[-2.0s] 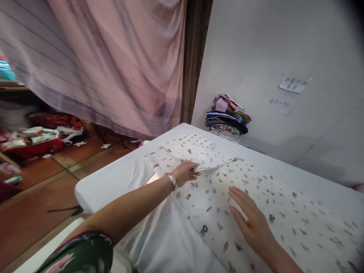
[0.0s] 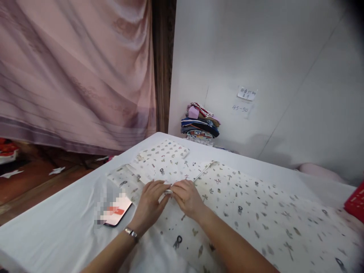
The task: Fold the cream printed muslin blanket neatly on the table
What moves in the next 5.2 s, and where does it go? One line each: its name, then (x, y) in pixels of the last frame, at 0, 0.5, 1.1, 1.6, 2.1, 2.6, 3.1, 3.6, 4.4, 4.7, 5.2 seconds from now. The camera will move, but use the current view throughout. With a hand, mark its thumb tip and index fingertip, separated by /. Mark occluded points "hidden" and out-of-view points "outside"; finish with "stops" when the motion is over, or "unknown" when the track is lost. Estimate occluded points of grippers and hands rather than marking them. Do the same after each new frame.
cream printed muslin blanket: (227, 212) (222, 215) (218, 213) (218, 212) (219, 213) (217, 213) (214, 208) (216, 211) (197, 211) (192, 202) (194, 202)
left hand: (168, 193)/(171, 186) (162, 188)/(165, 186) (161, 193)/(166, 190) (160, 192)/(165, 189) (159, 192)/(163, 188) (159, 191)/(163, 187) (157, 192)/(161, 187) (156, 191)/(160, 186) (160, 182)/(161, 172) (140, 175)/(144, 169) (126, 195)/(128, 180)
right hand: (172, 195)/(168, 191) (216, 169)/(212, 169) (207, 168)/(206, 171) (211, 169)/(207, 169) (209, 172)/(208, 172) (210, 172)/(207, 172) (219, 162)/(217, 163) (221, 166)/(219, 168) (174, 175)/(170, 174) (185, 157)/(184, 156) (203, 146)/(205, 145)

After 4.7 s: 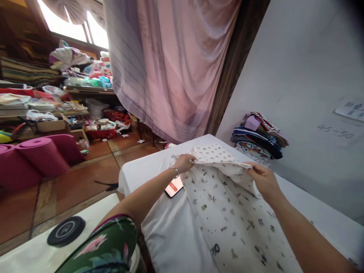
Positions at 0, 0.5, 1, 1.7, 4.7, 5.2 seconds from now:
cream printed muslin blanket: (239, 216) (243, 217) (247, 226) (261, 244) outside outside
left hand: (193, 165)/(197, 161) (181, 176)/(183, 164) (181, 187)/(181, 183) (184, 185)/(182, 185) unknown
right hand: (245, 167)/(242, 165) (272, 163)/(271, 163) (279, 171)/(281, 166) (285, 185)/(284, 181) unknown

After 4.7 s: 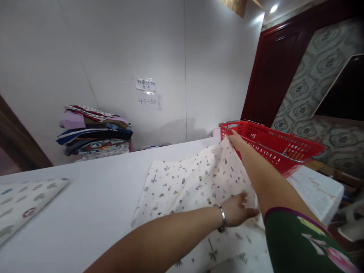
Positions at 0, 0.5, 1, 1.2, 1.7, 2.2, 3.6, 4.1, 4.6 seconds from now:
cream printed muslin blanket: (196, 190) (199, 216) (190, 217) (189, 218) (189, 215) (191, 217) (180, 177) (129, 183) (81, 190)
left hand: (259, 212)/(249, 194) (139, 259)/(143, 243) outside outside outside outside outside unknown

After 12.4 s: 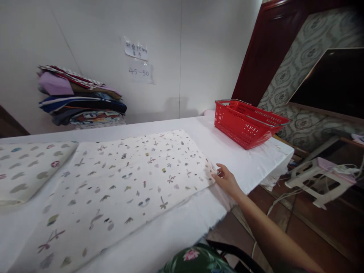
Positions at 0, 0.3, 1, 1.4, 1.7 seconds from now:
cream printed muslin blanket: (125, 182) (130, 175) stops
right hand: (214, 175)/(215, 165) (218, 175)/(218, 167) (219, 170)/(220, 164) stops

